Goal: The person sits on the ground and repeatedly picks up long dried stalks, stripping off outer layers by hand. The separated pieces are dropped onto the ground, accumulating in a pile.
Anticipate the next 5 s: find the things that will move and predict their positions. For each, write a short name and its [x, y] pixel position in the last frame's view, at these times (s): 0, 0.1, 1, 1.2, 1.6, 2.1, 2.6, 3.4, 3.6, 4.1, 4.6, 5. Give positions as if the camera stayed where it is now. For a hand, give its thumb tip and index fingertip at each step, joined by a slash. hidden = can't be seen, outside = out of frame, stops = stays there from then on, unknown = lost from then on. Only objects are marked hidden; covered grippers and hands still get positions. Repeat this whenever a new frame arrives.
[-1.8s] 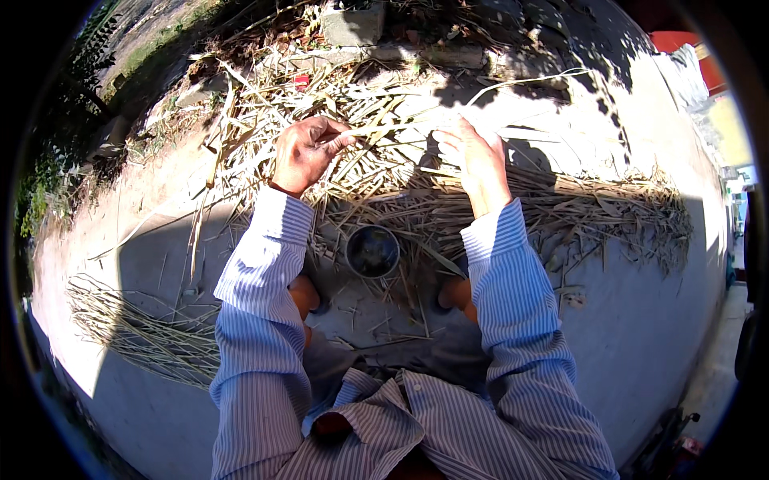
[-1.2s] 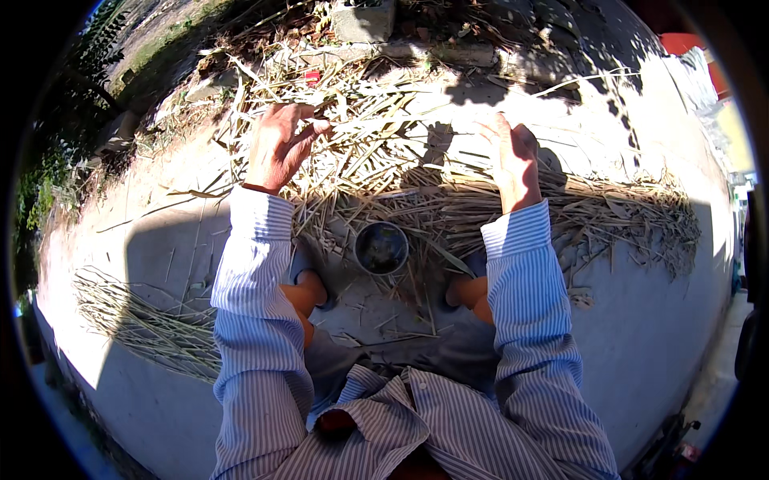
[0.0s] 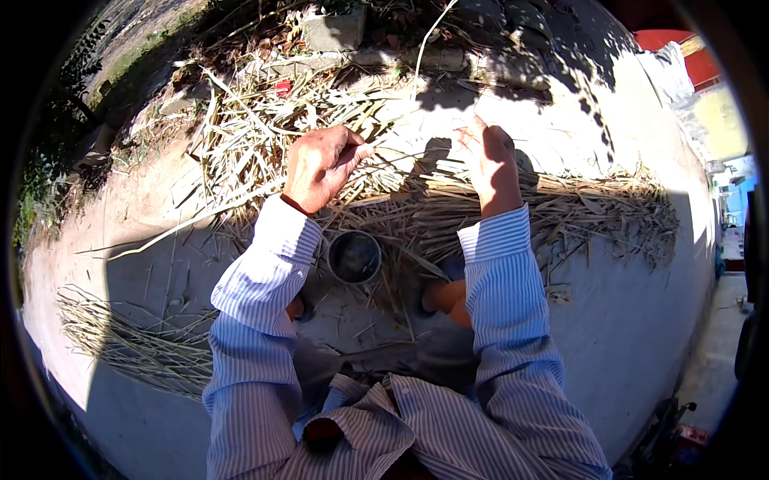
long dried stalk: [330, 164] [329, 167] [283, 170] [287, 167] [297, 173] [305, 170] [311, 177] [301, 174] [298, 174] [261, 184] [199, 214] [166, 296]
short dried husk strip: hidden hidden hidden hidden hidden [357, 141] [234, 90] hidden hidden hidden hidden hidden
left hand: [368, 151]/[354, 147] [361, 148]/[345, 150] [302, 141]/[299, 134] [258, 135]/[255, 135] [345, 156]/[334, 153] [349, 149]/[343, 147] [227, 113]/[228, 112] [316, 167]/[309, 164] [314, 167]/[307, 165] [267, 173]/[261, 170] [230, 157]/[229, 159] [181, 283]/[176, 274]
right hand: [473, 114]/[464, 121] [477, 115]/[469, 121] [441, 114]/[436, 129] [452, 112]/[440, 122] [397, 124]/[390, 122] [421, 119]/[409, 116] [435, 125]/[425, 122] [449, 114]/[438, 113] [451, 116]/[442, 115] [480, 123]/[480, 129] [442, 114]/[434, 112] [298, 258]/[296, 219]

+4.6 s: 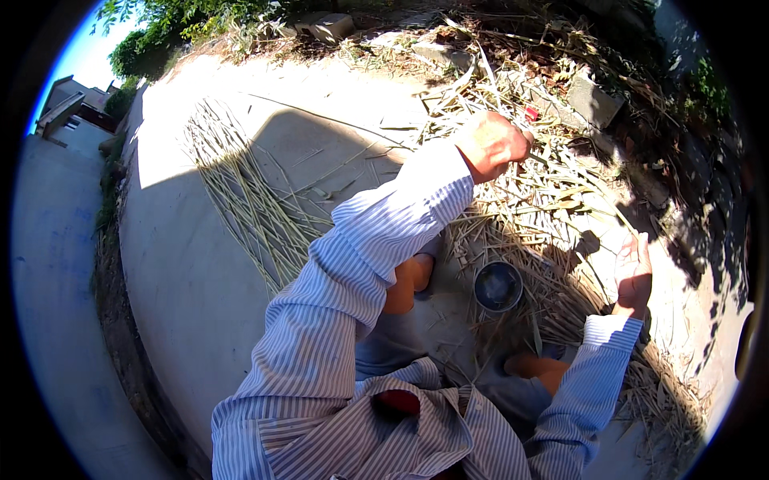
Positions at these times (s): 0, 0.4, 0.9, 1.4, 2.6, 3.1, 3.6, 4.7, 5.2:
long dried stalk: [463, 156] [355, 181] [277, 232] hidden hidden hidden hidden hidden hidden
long dried stalk: hidden hidden hidden hidden [616, 338] [639, 326] [650, 276] [606, 230] [624, 246]
left hand: [523, 144]/[518, 144] [378, 184]/[382, 175] [296, 266]/[298, 262] [435, 172]/[438, 162] [531, 285]/[527, 277] [613, 279]/[616, 270] [545, 169]/[543, 158] [578, 196]/[570, 191] [605, 183]/[598, 185]
right hand: [645, 238]/[640, 232] [518, 255]/[523, 226] [676, 283]/[672, 259] [566, 386]/[561, 385] [615, 331]/[610, 331] [629, 309]/[627, 307] [686, 346]/[682, 344] [656, 250]/[645, 252] [641, 240]/[627, 244]

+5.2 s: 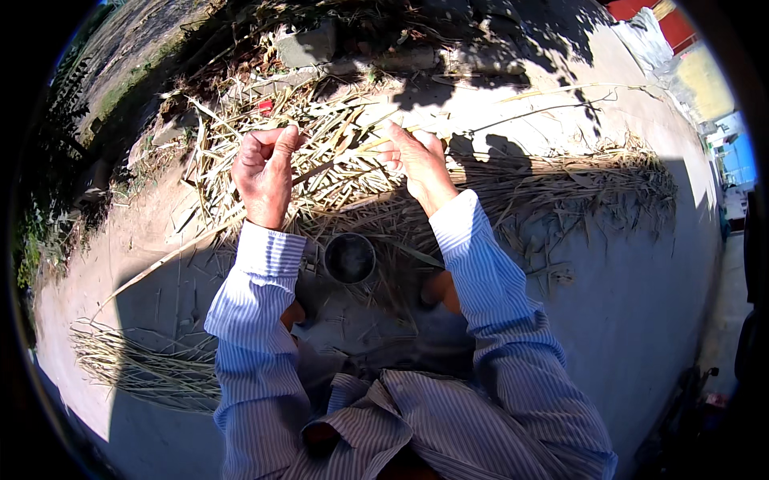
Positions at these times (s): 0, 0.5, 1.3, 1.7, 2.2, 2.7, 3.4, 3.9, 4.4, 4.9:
long dried stalk: [373, 145] [354, 138] [352, 137] [350, 142] [349, 148] [346, 153] [339, 155] [349, 152] [330, 154] [317, 150]
long dried husk strip: hidden hidden hidden hidden hidden hidden hidden [341, 155] [185, 121] hidden
left hand: [290, 128]/[290, 135] [233, 194]/[224, 192] [300, 151]/[285, 136] [250, 183]/[241, 178] [315, 167]/[312, 170] [258, 139]/[246, 135] [308, 182]/[302, 170] [322, 166]/[318, 164] [188, 140]/[195, 142] [268, 167]/[259, 159]
right hand: [390, 122]/[388, 135] [455, 101]/[451, 106] [404, 109]/[391, 117] [456, 107]/[450, 112] [420, 118]/[420, 110] [422, 124]/[415, 119] [434, 115]/[405, 116] [414, 121]/[403, 118] [408, 123]/[400, 124] [399, 119]/[393, 123]

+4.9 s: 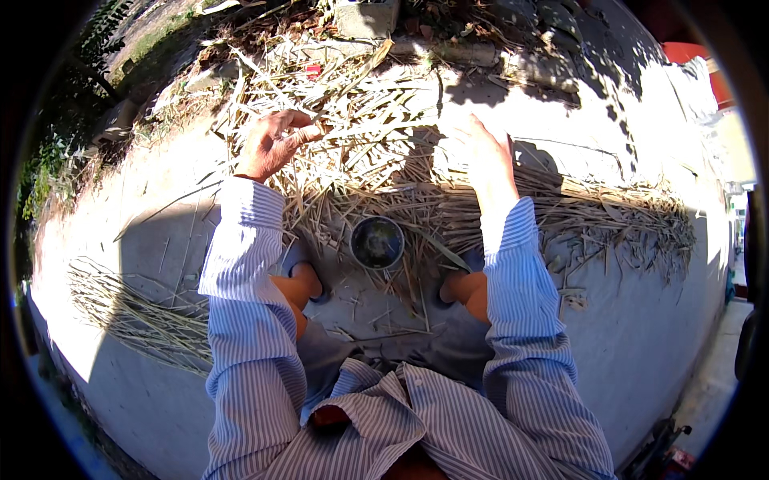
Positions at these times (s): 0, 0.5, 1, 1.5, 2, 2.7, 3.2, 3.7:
long dried stalk: [375, 125] [394, 123] [399, 118] [406, 122] [387, 126] [410, 121] [399, 121] [396, 121]
left hand: [318, 132]/[307, 122] [297, 126]/[297, 121] [320, 131]/[313, 128] [403, 129]/[396, 122] [322, 107]/[307, 88] [327, 113]/[324, 110] [295, 110]/[282, 97] [295, 102]/[291, 107]
right hand: [469, 112]/[460, 114] [466, 110]/[453, 110] [480, 110]/[464, 107] [454, 116]/[447, 112] [476, 121]/[468, 115] [478, 116]/[470, 111] [494, 119]/[485, 116] [503, 112]/[487, 107]

